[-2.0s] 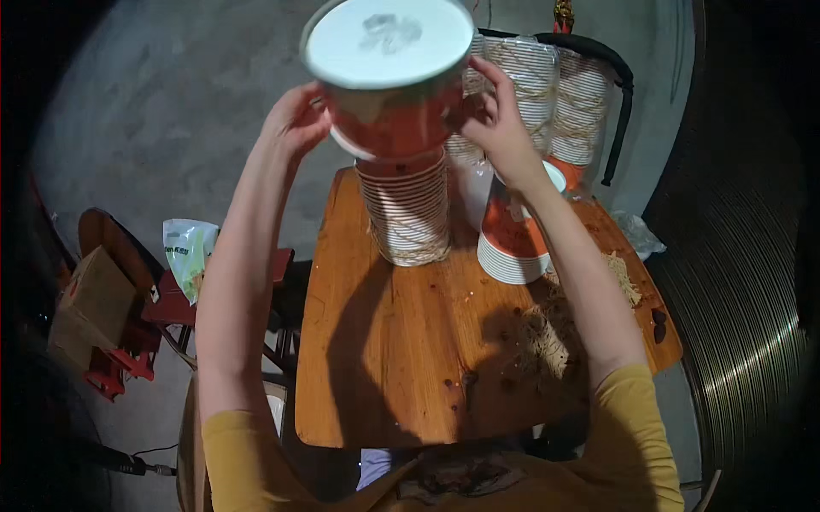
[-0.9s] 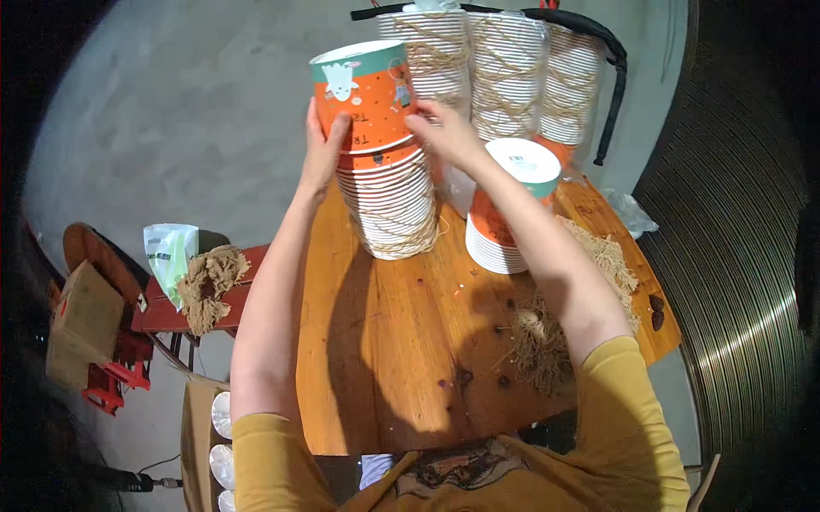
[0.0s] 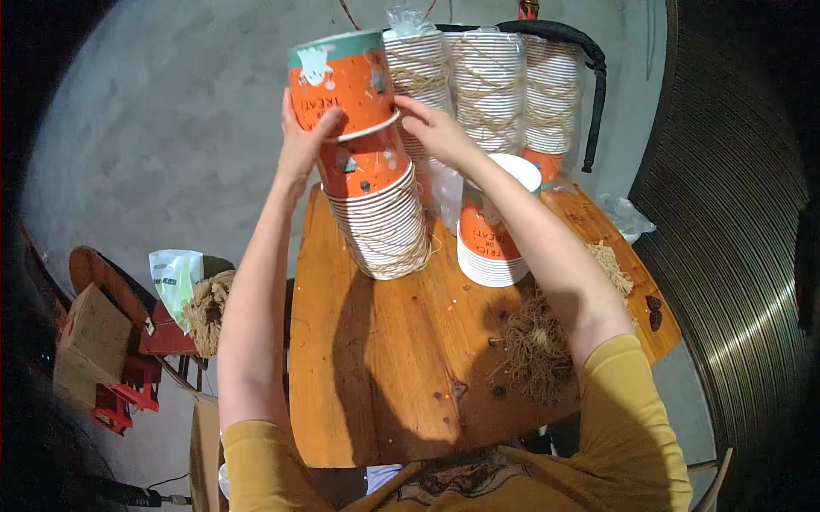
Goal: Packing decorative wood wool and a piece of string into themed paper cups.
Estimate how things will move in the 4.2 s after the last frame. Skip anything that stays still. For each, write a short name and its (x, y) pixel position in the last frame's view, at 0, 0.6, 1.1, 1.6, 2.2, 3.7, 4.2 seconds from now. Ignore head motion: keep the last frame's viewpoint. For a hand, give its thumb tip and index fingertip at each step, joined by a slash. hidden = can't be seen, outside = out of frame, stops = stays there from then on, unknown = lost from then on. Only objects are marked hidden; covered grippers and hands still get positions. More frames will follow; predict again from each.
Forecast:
orange trick-or-treat paper cup: (342, 86) (385, 7) (379, 53) (347, 104) (351, 138) stops
orange trick-or-treat paper cup: (495, 214) (495, 214) (495, 214) (495, 214) (493, 211) (448, 257) (386, 329)
left hand: (338, 110)/(288, 91) outside (367, 64)/(337, 52) (332, 129)/(303, 110) (324, 235)/(304, 218) (429, 328)/(423, 308) (388, 385)/(402, 364)
right hand: (405, 120)/(393, 99) (449, 48)/(447, 17) (421, 106)/(422, 88) (399, 139)/(398, 126) (467, 188)/(475, 182) (559, 262)/(565, 259) (557, 299)/(558, 300)

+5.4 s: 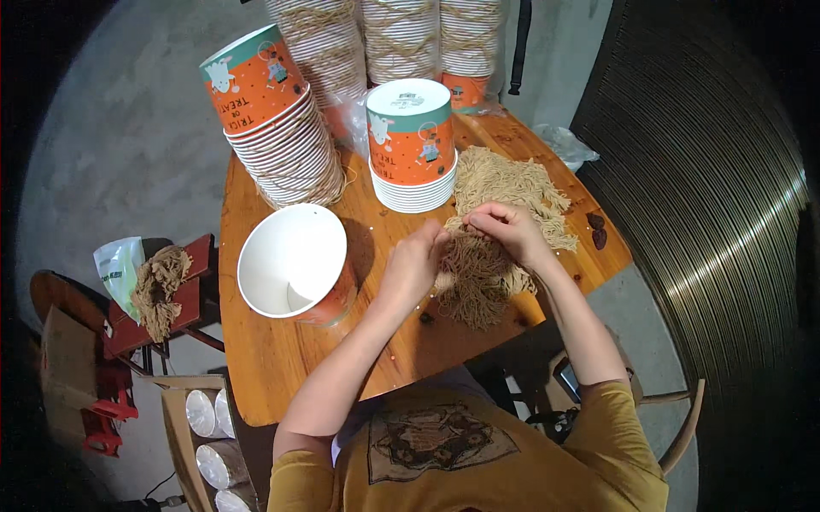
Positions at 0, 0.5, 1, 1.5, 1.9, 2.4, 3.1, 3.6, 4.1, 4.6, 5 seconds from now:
piece of jute string: hidden hidden hidden hidden hidden hidden hidden hidden hidden (402, 286) (354, 333)
left hand: (443, 235)/(440, 239) (446, 228)/(444, 223) (446, 223)/(440, 226) (418, 268)/(411, 233) (408, 254)/(411, 242) (448, 243)/(444, 239) (447, 243)/(443, 242) (452, 241)/(445, 240) (444, 221)/(436, 223) (378, 295)/(372, 297) (334, 327)/(329, 325)
right hand: (474, 218)/(467, 222) (464, 223)/(462, 224) (462, 224)/(462, 225) (428, 229)/(432, 224) (473, 211)/(466, 216) (476, 225)/(472, 222) (472, 230)/(474, 227) (473, 231)/(473, 228) (482, 224)/(483, 213) (437, 295)/(434, 230) (367, 322)/(368, 323)

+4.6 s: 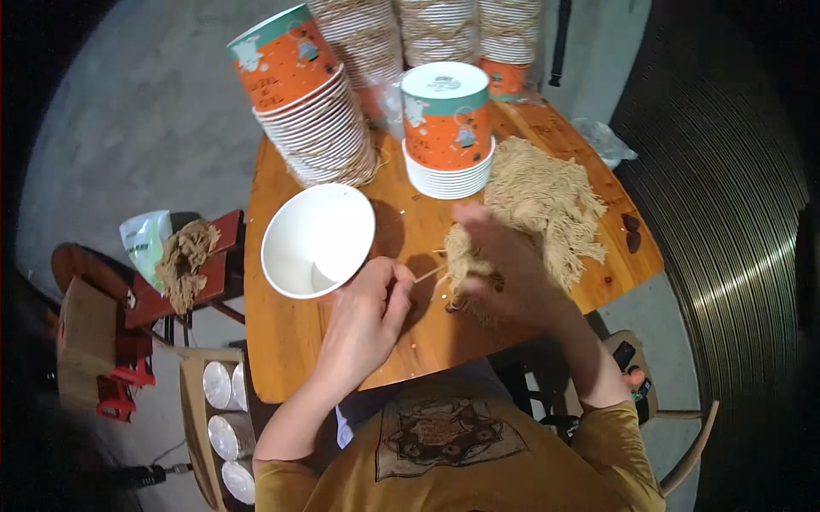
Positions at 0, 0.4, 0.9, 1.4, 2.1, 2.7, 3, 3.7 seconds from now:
orange trick-or-treat paper cup: (319, 244) (319, 244) (319, 244) (321, 242) (309, 252) (300, 258) (297, 272) (293, 274)
piece of jute string: (429, 274) (376, 319) (384, 300) (383, 301) (399, 318) (374, 248) (337, 264) (330, 267)
left hand: (404, 282)/(398, 283) (356, 312)/(351, 309) (329, 263)/(330, 260) (371, 309)/(363, 301) (289, 319)/(290, 301) (324, 269)/(323, 240) (285, 296)/(291, 256) (302, 308)/(308, 259)
right hand: (465, 286)/(467, 218) (391, 309)/(392, 309) (397, 281)/(394, 296) (394, 296)/(394, 295) (283, 379)/(282, 373) (385, 253)/(388, 250) (334, 267)/(334, 262) (336, 274)/(340, 267)

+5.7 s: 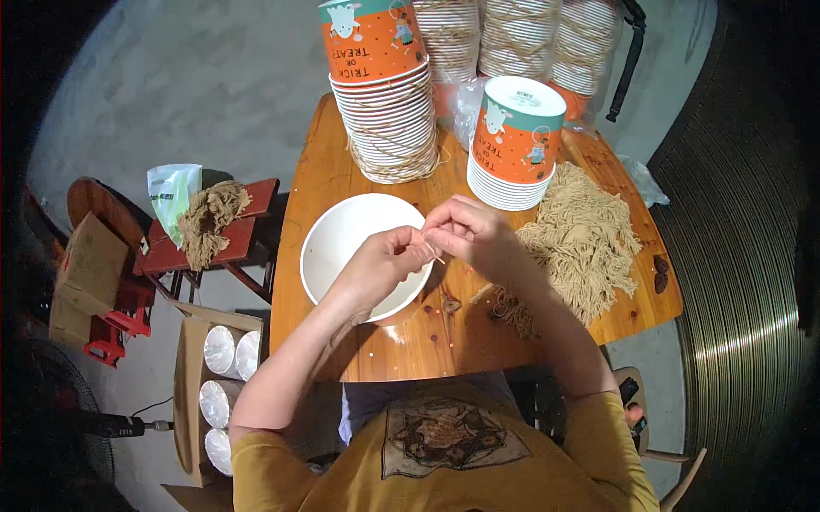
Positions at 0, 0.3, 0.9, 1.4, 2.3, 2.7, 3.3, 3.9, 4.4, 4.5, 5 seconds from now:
left hand: (435, 248)/(432, 258) (440, 248)/(442, 255) (437, 247)/(442, 249) (433, 265)/(435, 245) (424, 258)/(423, 242) (427, 255)/(422, 251) (435, 257)/(430, 241) (437, 253)/(428, 237) (436, 255)/(431, 247) (433, 254)/(429, 249) (426, 253)/(426, 252)
right hand: (432, 236)/(435, 231) (443, 231)/(445, 229) (431, 271)/(443, 270) (468, 243)/(460, 247) (446, 253)/(449, 250) (444, 256)/(449, 253) (449, 254)/(455, 248) stops

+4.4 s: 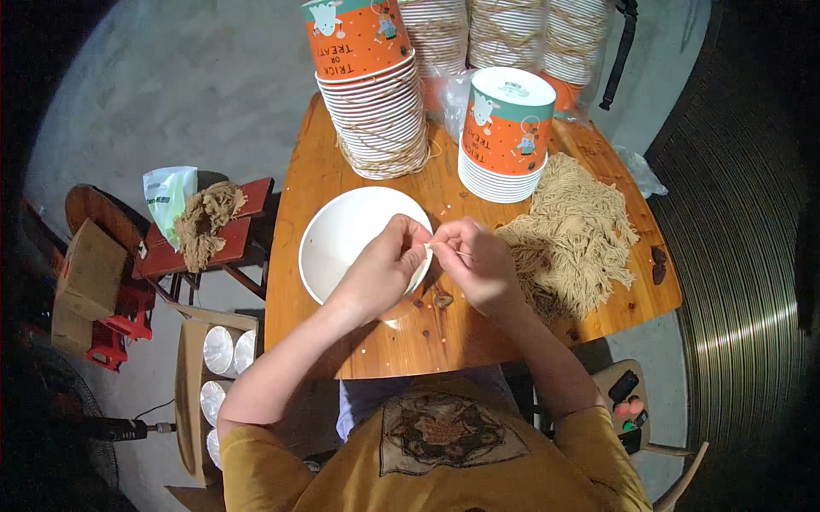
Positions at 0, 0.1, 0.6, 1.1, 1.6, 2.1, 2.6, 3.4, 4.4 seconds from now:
orange trick-or-treat paper cup: (365, 252) (365, 252) (365, 252) (365, 252) (393, 233) (388, 229) (385, 229) (390, 228) (352, 256)
piece of jute string: (429, 244) (429, 244) (431, 248) (432, 244) (425, 261) (410, 239) (404, 242) (403, 243) (402, 215)
left hand: (423, 250)/(418, 241) (420, 248)/(416, 243) (414, 248)/(413, 247) (416, 251)/(412, 245) (384, 288)/(377, 278) (417, 265)/(402, 249) (396, 264)/(388, 269) (374, 292)/(382, 276) (277, 232)/(289, 217)
right hand: (436, 250)/(441, 238) (437, 249)/(442, 239) (440, 247)/(442, 241) (448, 235)/(443, 239) (430, 235)/(427, 224) (405, 218)/(401, 212) (405, 215)/(403, 209) (405, 218)/(400, 213) (499, 221)/(486, 218)

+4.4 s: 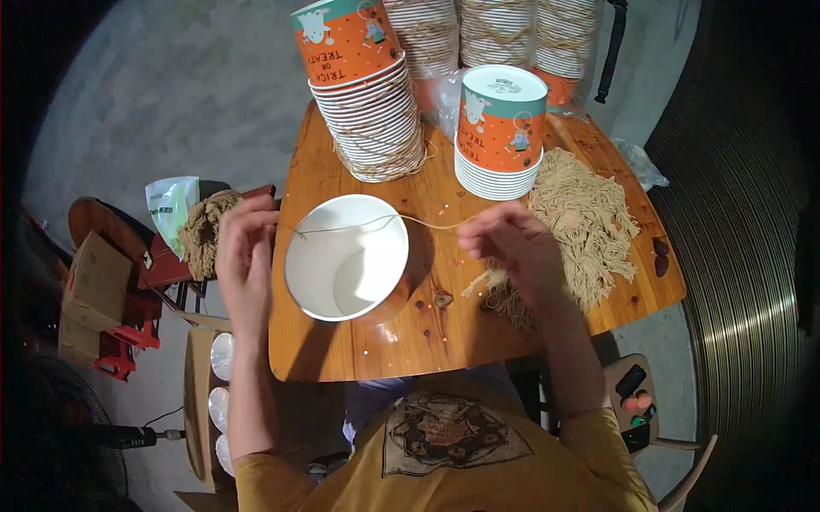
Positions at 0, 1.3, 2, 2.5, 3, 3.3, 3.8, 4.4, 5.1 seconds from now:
piece of jute string: (396, 216) (397, 235) (391, 232) (387, 232) (394, 230) (334, 239) (340, 236) stops
left hand: (273, 238)/(284, 223) (395, 263)/(396, 253) (378, 284)/(382, 269) (383, 279)/(387, 272) (378, 245)/(377, 250) (403, 240)/(403, 242) (403, 237)/(408, 241) (424, 241)/(427, 244) (423, 239)/(430, 244)
right hand: (495, 218)/(481, 215) (433, 268)/(435, 267) (411, 294)/(417, 283) (403, 288)/(410, 279) (424, 284)/(433, 276) (411, 263)/(422, 252) (414, 243)/(419, 241) (409, 235)/(414, 231) (437, 251)/(439, 241)

